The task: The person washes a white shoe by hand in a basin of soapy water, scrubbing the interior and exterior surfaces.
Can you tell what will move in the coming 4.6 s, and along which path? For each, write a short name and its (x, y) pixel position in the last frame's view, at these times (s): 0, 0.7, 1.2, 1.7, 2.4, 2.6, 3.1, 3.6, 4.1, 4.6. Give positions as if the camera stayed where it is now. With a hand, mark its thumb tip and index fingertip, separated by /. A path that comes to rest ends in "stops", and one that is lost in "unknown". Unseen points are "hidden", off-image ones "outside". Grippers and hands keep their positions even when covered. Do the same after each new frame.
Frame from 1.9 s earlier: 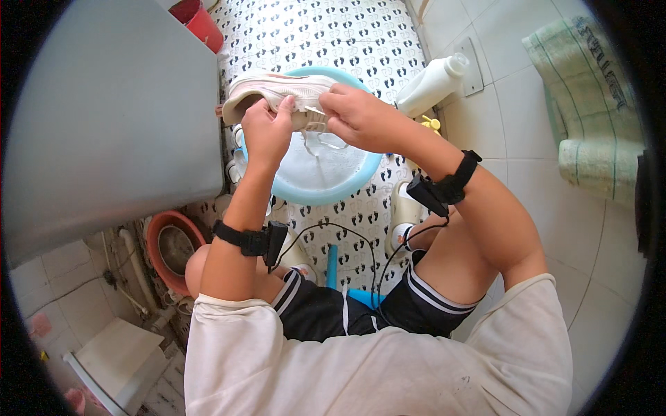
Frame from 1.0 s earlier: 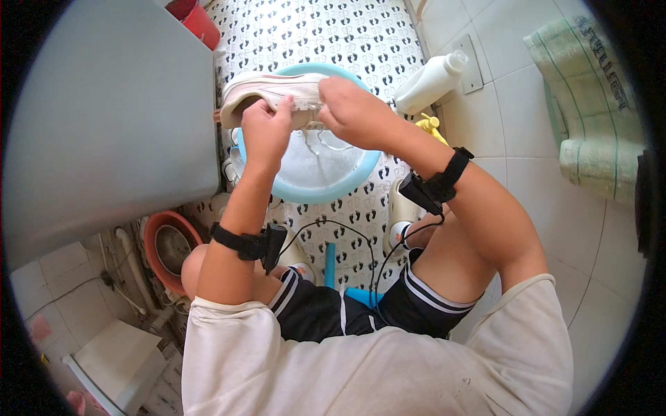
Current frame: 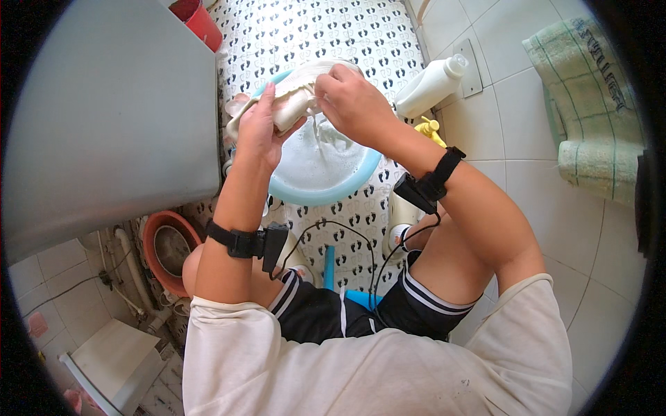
white sneaker: (295, 92) (303, 109) (303, 120) (308, 135) (308, 140) (310, 144) (307, 140) (308, 141) (306, 132) (308, 129)
white shoelace: (315, 112) (318, 101) (319, 102) (309, 112) (310, 137) (310, 146) (309, 140) (309, 137) (313, 131) (315, 129)
left hand: (272, 86)/(278, 89) (308, 112)/(303, 99) (291, 113)/(293, 104) (297, 120)/(297, 113) (298, 117)/(301, 112) (300, 121)/(305, 115) (295, 121)/(299, 111) (296, 121)/(299, 109) (303, 132)/(302, 98) (308, 121)/(304, 116)
right hand: (320, 97)/(323, 87) (326, 85)/(326, 79) (339, 74)/(343, 81) (328, 80)/(331, 72) (316, 135)/(306, 127) (317, 142)/(309, 132) (315, 132)/(316, 125) (317, 129)/(313, 121) (319, 120)/(319, 119) (320, 118)/(322, 112)

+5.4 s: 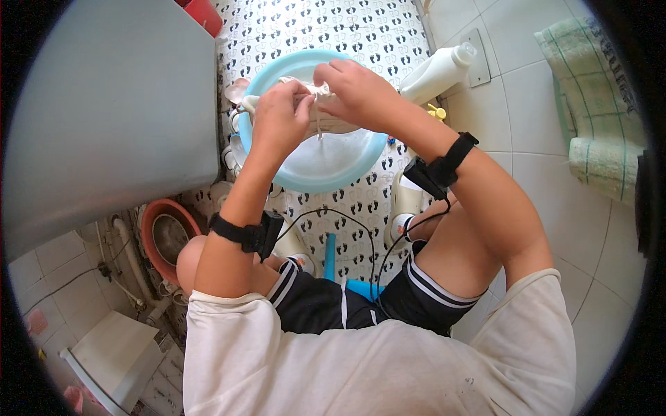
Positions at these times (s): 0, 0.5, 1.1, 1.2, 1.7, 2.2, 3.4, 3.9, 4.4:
white sneaker: (314, 110) (309, 107) (285, 121) (292, 124) (302, 128) (301, 117) (308, 110) (306, 112) (308, 131)
white shoelace: (319, 102) (319, 94) (307, 88) (305, 87) (306, 108) (303, 103) (309, 95) (309, 96) (310, 116)
left hand: (306, 97)/(303, 93) (298, 98)/(296, 92) (276, 106)/(274, 104) (278, 109)/(276, 106) (297, 112)/(296, 110) (288, 106)/(285, 103) (298, 96)/(295, 94) (296, 101)/(291, 97) (306, 126)/(301, 121)
right hand: (318, 100)/(323, 84) (323, 82)/(318, 79) (334, 70)/(336, 66) (331, 65)/(331, 59) (312, 115)/(316, 106) (325, 111)/(320, 105) (321, 102)/(323, 93) (322, 122)/(333, 103) (323, 127)/(331, 121)

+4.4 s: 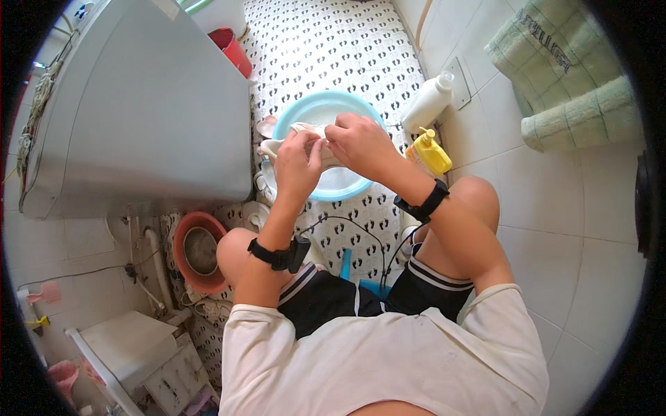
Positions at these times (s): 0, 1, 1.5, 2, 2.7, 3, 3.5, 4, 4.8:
left hand: (322, 143)/(318, 140) (317, 143)/(314, 141) (324, 142)/(321, 141) (323, 140)/(320, 138) (328, 135)/(326, 135) (319, 135)/(316, 134) (320, 133)/(317, 131) (308, 131)/(305, 130) (325, 133)/(321, 132)

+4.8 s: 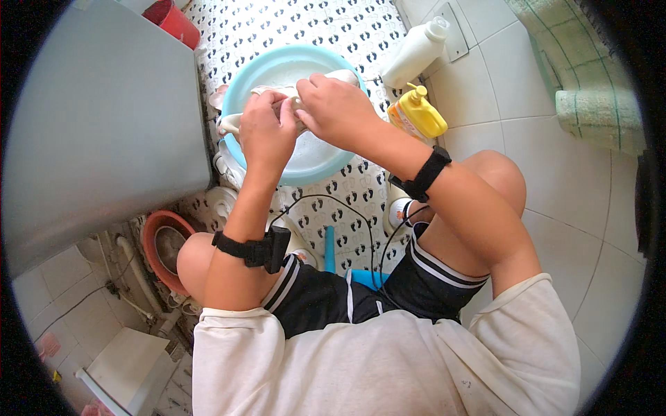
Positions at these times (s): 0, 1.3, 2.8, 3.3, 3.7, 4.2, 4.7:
white sneaker: (293, 104) (289, 100) (281, 93) (285, 94) (276, 92) (272, 90) (260, 90)
left hand: (287, 101)/(282, 99) (291, 104)/(288, 102) (279, 104)/(277, 104) (291, 107)/(284, 105) (261, 88)/(256, 93) (262, 90)/(262, 88) (250, 85)/(249, 87)
right hand: (301, 108)/(310, 98) (300, 76)/(313, 72) (291, 81)/(309, 73) (300, 85)/(312, 78) (294, 87)/(306, 79) (293, 91)/(300, 81) (294, 89)/(298, 86)

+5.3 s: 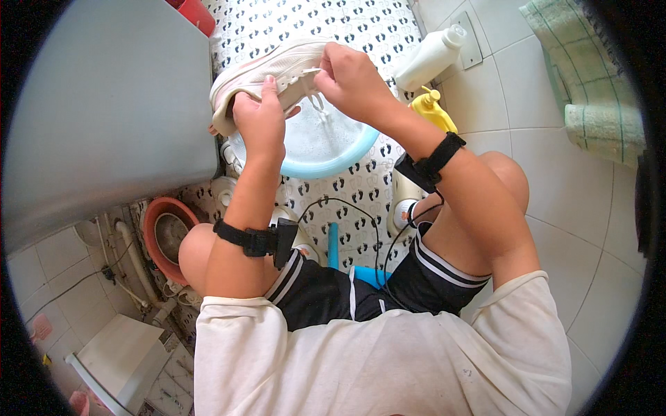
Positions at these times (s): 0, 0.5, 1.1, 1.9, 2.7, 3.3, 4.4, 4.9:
right hand: (318, 71)/(328, 67) (318, 80)/(318, 70) (321, 80)/(320, 72) (323, 73)/(325, 60) (341, 61)/(345, 52) (338, 55)/(344, 49) (333, 66)/(337, 59) (331, 64)/(332, 61)

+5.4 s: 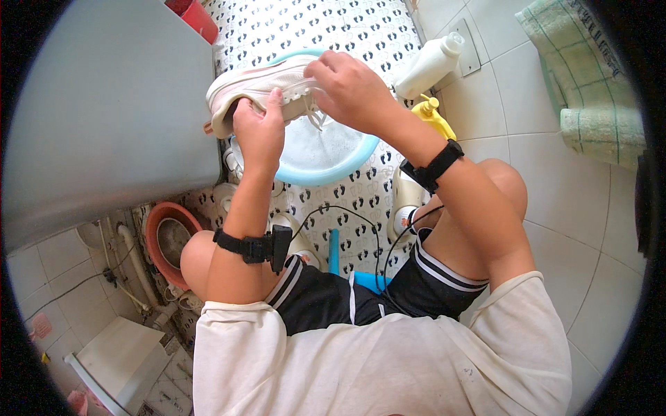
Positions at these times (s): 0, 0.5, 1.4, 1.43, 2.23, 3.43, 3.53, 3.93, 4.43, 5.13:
white sneaker: (279, 89) (276, 89) (282, 91) (282, 91) (265, 95) (281, 103) (282, 105) (285, 108) (273, 110) (294, 129)
white shoelace: (313, 107) (312, 95) (318, 109) (318, 109) (304, 107) (312, 94) (312, 95) (316, 108) (314, 97) (310, 127)
left hand: (277, 89)/(269, 88) (274, 90)/(266, 91) (278, 90)/(273, 92) (279, 90)/(273, 91) (258, 92)/(251, 93) (258, 98)/(267, 99) (258, 99)/(269, 102) (261, 99)/(273, 100) (249, 102)/(254, 105) (275, 107)/(281, 113)
right hand: (320, 83)/(319, 76) (330, 72)/(333, 66) (316, 91)/(321, 82) (317, 90)/(321, 82) (325, 88)/(328, 84) (316, 86)/(316, 75) (314, 91)/(312, 77) (318, 109)/(317, 100) (336, 83)/(338, 79) (320, 121)/(317, 111)

